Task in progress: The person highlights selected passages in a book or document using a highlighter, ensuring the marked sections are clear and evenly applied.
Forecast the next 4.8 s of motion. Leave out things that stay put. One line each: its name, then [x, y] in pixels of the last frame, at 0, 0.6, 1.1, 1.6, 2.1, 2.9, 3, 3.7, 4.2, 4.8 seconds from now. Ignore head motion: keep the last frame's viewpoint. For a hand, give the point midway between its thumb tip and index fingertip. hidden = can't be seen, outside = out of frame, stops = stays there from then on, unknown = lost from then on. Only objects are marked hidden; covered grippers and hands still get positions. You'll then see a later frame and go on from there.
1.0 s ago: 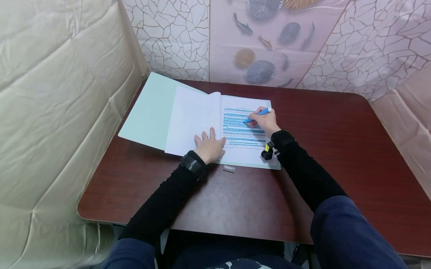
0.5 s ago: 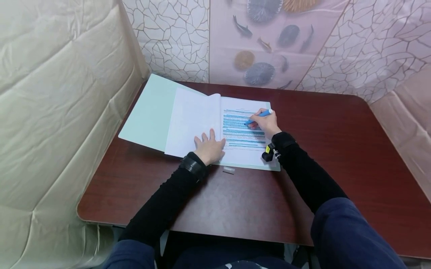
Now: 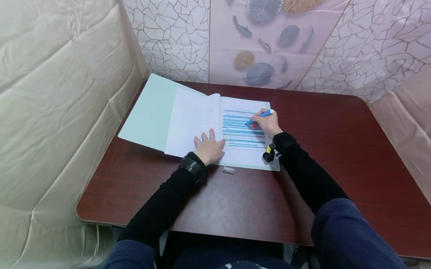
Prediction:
blue highlighter: [260, 117] [261, 117] [263, 118] [264, 118] [265, 118] [267, 118] [267, 118] [269, 118] stops
right hand: [258, 118] [260, 119] [261, 119] [261, 119] [262, 119] [264, 119] [264, 119] [266, 119] stops

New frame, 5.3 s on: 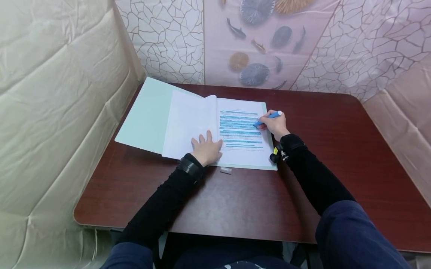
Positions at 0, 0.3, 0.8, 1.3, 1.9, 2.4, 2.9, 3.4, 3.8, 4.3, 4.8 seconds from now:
blue highlighter: [268, 119] [270, 119] [270, 118] [271, 119] [272, 119] [273, 119] [273, 119] [274, 120] [275, 120] [276, 118] [279, 119]
right hand: [264, 119] [266, 120] [267, 120] [268, 120] [269, 120] [269, 120] [270, 120] [270, 120] [271, 120] [272, 117] [274, 117]

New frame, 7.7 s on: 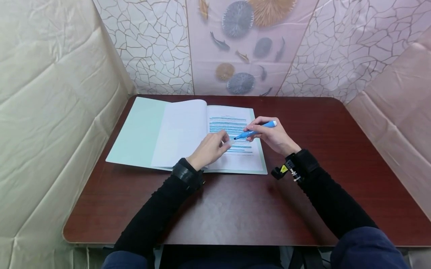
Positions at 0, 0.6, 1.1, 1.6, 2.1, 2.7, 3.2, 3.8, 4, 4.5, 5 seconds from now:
blue highlighter: [256, 131] [253, 132] [253, 132] [253, 132] [253, 130] [252, 130] [249, 131] [248, 132] [246, 134] [241, 143] [255, 126]
clear highlighter cap: [229, 143] [230, 142] [235, 140] [234, 140] [234, 138] [234, 138] [232, 138] [229, 138] [227, 140] [237, 126] [245, 113]
left hand: [234, 144] [235, 143] [238, 143] [239, 143] [239, 142] [239, 142] [238, 142] [237, 141] [234, 142] [232, 138] [225, 135]
right hand: [253, 128] [248, 130] [249, 130] [248, 132] [247, 132] [245, 132] [243, 132] [248, 129] [249, 133] [246, 142] [257, 126]

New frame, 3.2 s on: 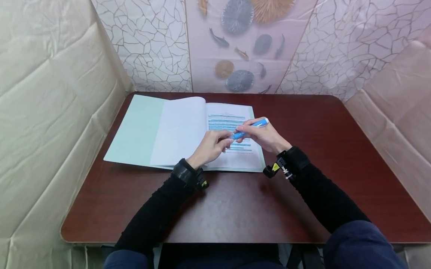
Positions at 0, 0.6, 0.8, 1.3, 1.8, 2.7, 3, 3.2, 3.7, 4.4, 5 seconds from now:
blue highlighter: [249, 129] [248, 130] [246, 132] [241, 141] [255, 125] [275, 127] [277, 130] stops
clear highlighter cap: [232, 137] [229, 137] [227, 138] [237, 124] [245, 112] [274, 114] [276, 117] [275, 118] [274, 120] stops
left hand: [237, 140] [236, 140] [233, 141] [232, 136] [224, 133] [218, 141] [216, 141] [216, 141] [215, 140] [209, 137] [200, 130]
right hand: [243, 130] [247, 127] [249, 131] [246, 140] [256, 124] [279, 126] [280, 129] [281, 129] [281, 130] [241, 128] [202, 150]

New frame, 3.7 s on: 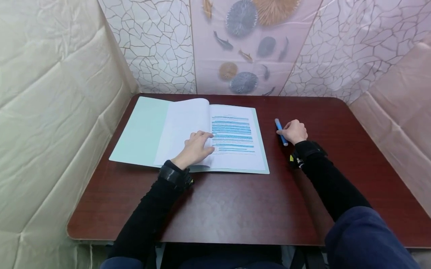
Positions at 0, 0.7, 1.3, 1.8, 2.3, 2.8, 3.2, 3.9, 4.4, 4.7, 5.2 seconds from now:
white document pages: [185, 132] [185, 132] [185, 132] [185, 132] [193, 124] [206, 118] [224, 125] [232, 137] stops
left hand: [218, 141] [212, 138] [204, 131] [202, 129] [197, 126] [194, 121] [194, 120] [193, 119] [185, 126] [165, 124] [133, 125]
right hand: [284, 132] [244, 129] [206, 151] [198, 153] [197, 149] [201, 144] [207, 138] [230, 133] [257, 126] [262, 126] [260, 131]

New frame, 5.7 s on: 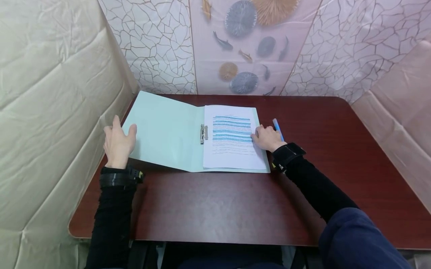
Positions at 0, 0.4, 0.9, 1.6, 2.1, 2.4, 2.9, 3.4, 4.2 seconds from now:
mint green folder: [162, 132] [161, 130] [172, 124] [207, 115] [229, 122] [233, 130] [232, 134] [232, 136] [234, 131]
left hand: [129, 119] [132, 110] [163, 100] [210, 113] [227, 131] [233, 141] [237, 149] [238, 155] [238, 149]
right hand: [259, 136] [258, 133] [259, 133] [263, 130] [265, 126] [271, 123] [270, 123] [267, 126] [266, 118]

